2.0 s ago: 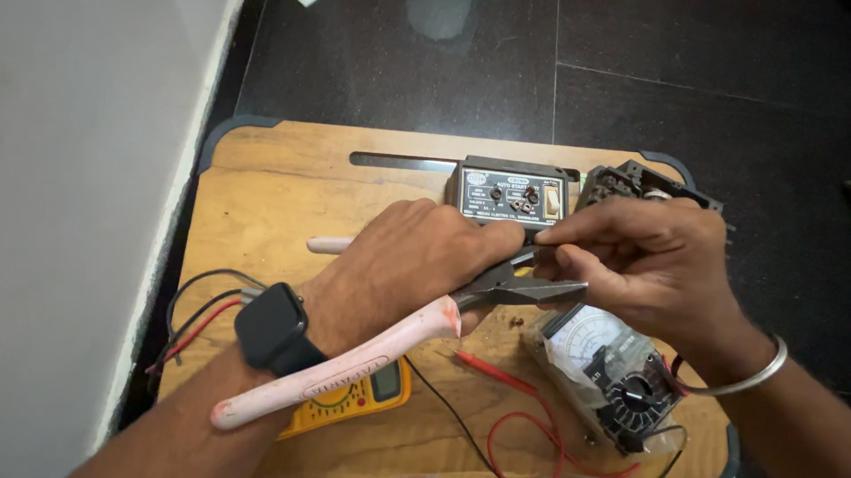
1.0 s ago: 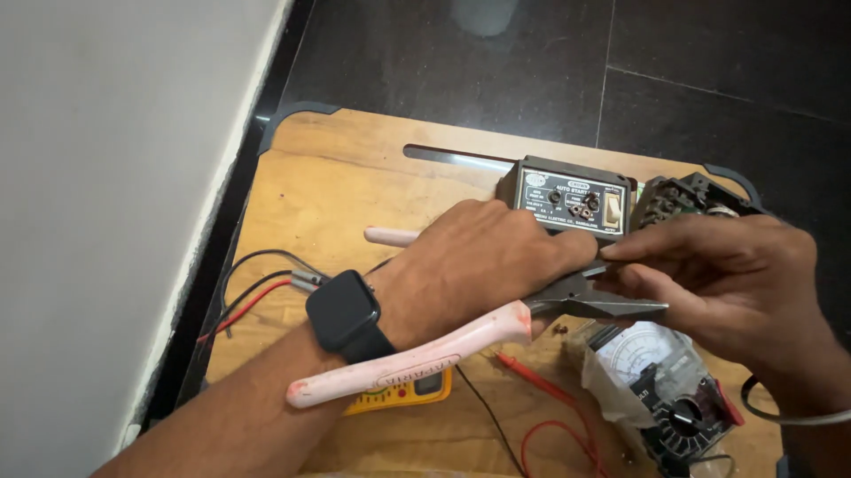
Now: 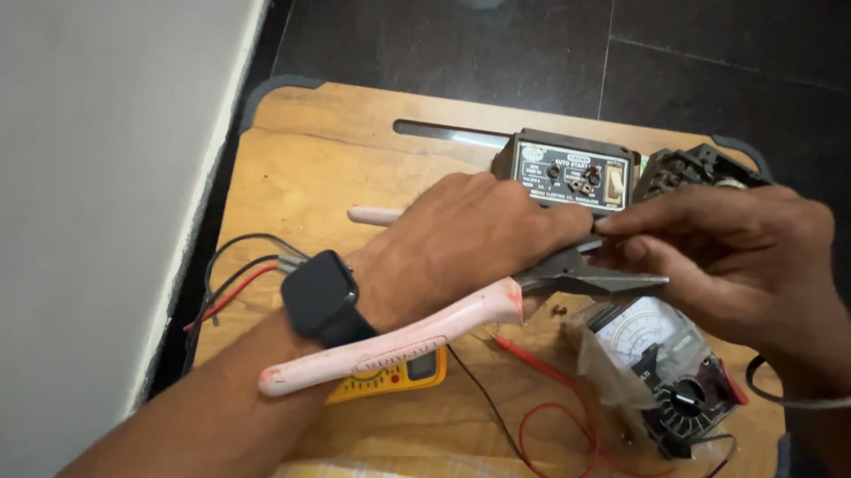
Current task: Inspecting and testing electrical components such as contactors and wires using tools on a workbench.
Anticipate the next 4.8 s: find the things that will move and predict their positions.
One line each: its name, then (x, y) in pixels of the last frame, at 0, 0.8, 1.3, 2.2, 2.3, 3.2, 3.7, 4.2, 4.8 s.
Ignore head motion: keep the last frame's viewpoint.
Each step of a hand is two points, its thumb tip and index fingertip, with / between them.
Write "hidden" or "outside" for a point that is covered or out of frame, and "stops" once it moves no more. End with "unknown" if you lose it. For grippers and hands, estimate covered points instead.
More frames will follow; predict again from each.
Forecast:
pink-handled pliers: (513, 293) (498, 296) (503, 299) (504, 300) (505, 300) (506, 292) (500, 278) (502, 286) (501, 299)
left hand: (542, 271)/(558, 243) (532, 288)/(540, 244) (539, 281)/(537, 241) (542, 279)/(536, 239) (540, 278)/(538, 238) (550, 291)/(555, 244) (550, 269)/(557, 230) (544, 283)/(563, 242) (546, 297)/(547, 253)
right hand: (624, 242)/(615, 218) (655, 232)/(618, 215) (650, 230)/(618, 222) (628, 253)/(607, 227) (641, 248)/(610, 227) (610, 238)/(619, 215) (644, 222)/(606, 200) (631, 242)/(606, 225) (637, 254)/(613, 244)

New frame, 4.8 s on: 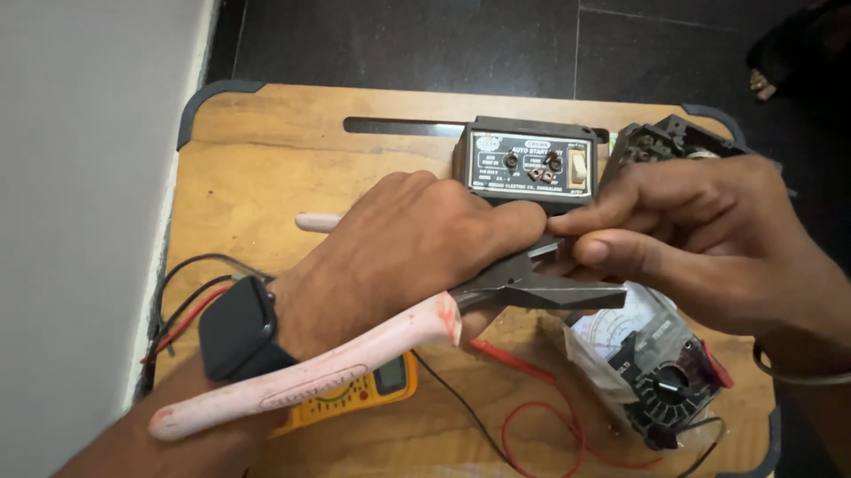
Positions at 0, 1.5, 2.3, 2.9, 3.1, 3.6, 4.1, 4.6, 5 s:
pink-handled pliers: (451, 309) (451, 297) (456, 311) (452, 300) (449, 297) (446, 292) (440, 285) (425, 261) (429, 264)
small copper contact piece: hidden hidden hidden hidden hidden (548, 213) (582, 190) (596, 181) (600, 178)
left hand: (499, 303)/(495, 256) (491, 288)/(490, 249) (505, 307)/(503, 263) (491, 297)/(488, 262) (492, 288)/(496, 253) (485, 287)/(507, 249) (480, 276)/(502, 222) (498, 255)/(485, 208) (483, 258)/(496, 201)
right hand: (592, 248)/(568, 239) (592, 233)/(560, 227) (585, 250)/(575, 240) (575, 234)/(565, 238) (590, 232)/(564, 229) (605, 204)/(561, 213) (618, 190)/(594, 183) (618, 187)/(615, 178) (613, 184)/(612, 163)

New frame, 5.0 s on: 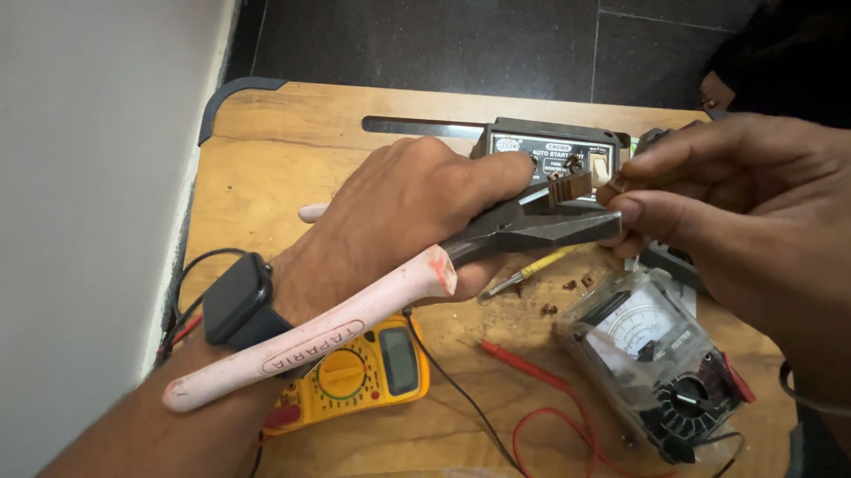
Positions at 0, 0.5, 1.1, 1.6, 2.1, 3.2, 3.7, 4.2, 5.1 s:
pink-handled pliers: (445, 264) (458, 290) (461, 286) (474, 299) (479, 319) (483, 326) (482, 322) (458, 271) (462, 272)
small copper contact piece: (617, 185) (607, 193) (596, 200) (576, 202) (581, 220) hidden hidden hidden hidden
left hand: (499, 260)/(513, 204) (492, 277)/(496, 228) (520, 263)/(497, 221) (523, 272)/(516, 227) (514, 294)/(513, 247) (525, 310)/(526, 251) (518, 302)/(522, 248) (514, 264)/(506, 211) (524, 259)/(499, 216)
right hand: (630, 191)/(630, 170) (630, 197)/(627, 178) (615, 213)/(604, 205) (614, 208)/(590, 196) (625, 236)/(606, 221) (638, 245)/(615, 237) (638, 245)/(608, 233) (597, 212)/(601, 205) (571, 287)/(574, 281)

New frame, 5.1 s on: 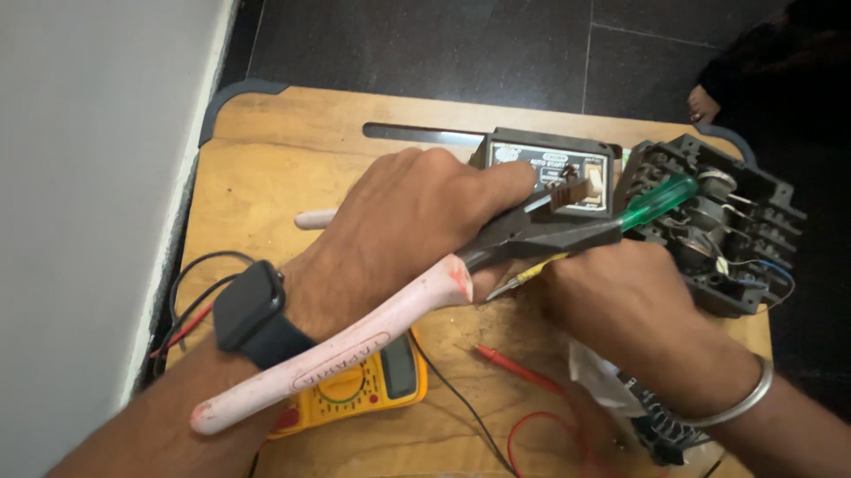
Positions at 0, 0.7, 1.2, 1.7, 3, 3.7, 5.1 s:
pink-handled pliers: (463, 271) (471, 280) (480, 288) (479, 296) (475, 293) (476, 278) (473, 238)
left hand: (523, 259)/(500, 217) (519, 269)/(505, 224) (523, 269)/(524, 223) (507, 274)/(505, 239) (505, 294)/(515, 251) (510, 281)/(536, 244) (511, 229)/(516, 193)
right hand: (568, 288)/(570, 283) (615, 212)/(600, 217) (605, 208)/(585, 192) (604, 233)/(585, 214) (595, 247)/(559, 233) (600, 237)/(566, 225) (484, 329)/(473, 312)

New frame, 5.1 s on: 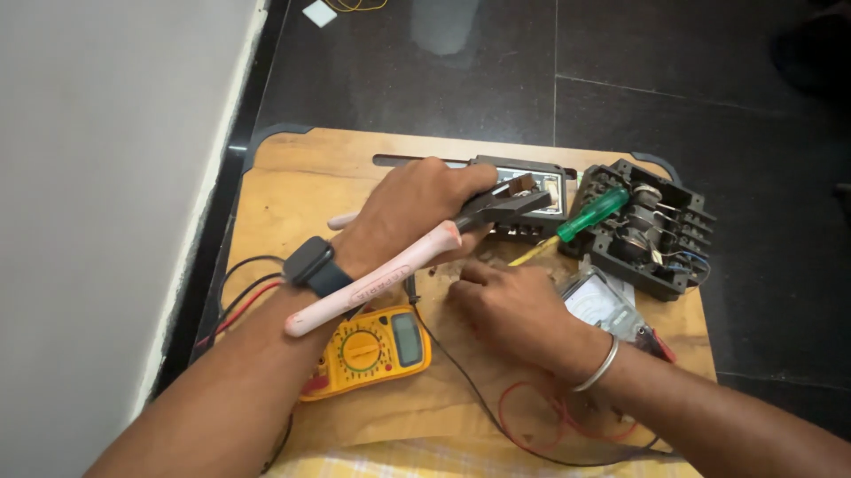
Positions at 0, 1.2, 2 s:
pink-handled pliers: (453, 231) (447, 232) (435, 208)
left hand: (482, 224)/(484, 197) (491, 227)/(484, 199) (473, 188)/(456, 179)
right hand: (466, 310)/(457, 296) (589, 172)/(576, 189) (565, 203)/(565, 191)

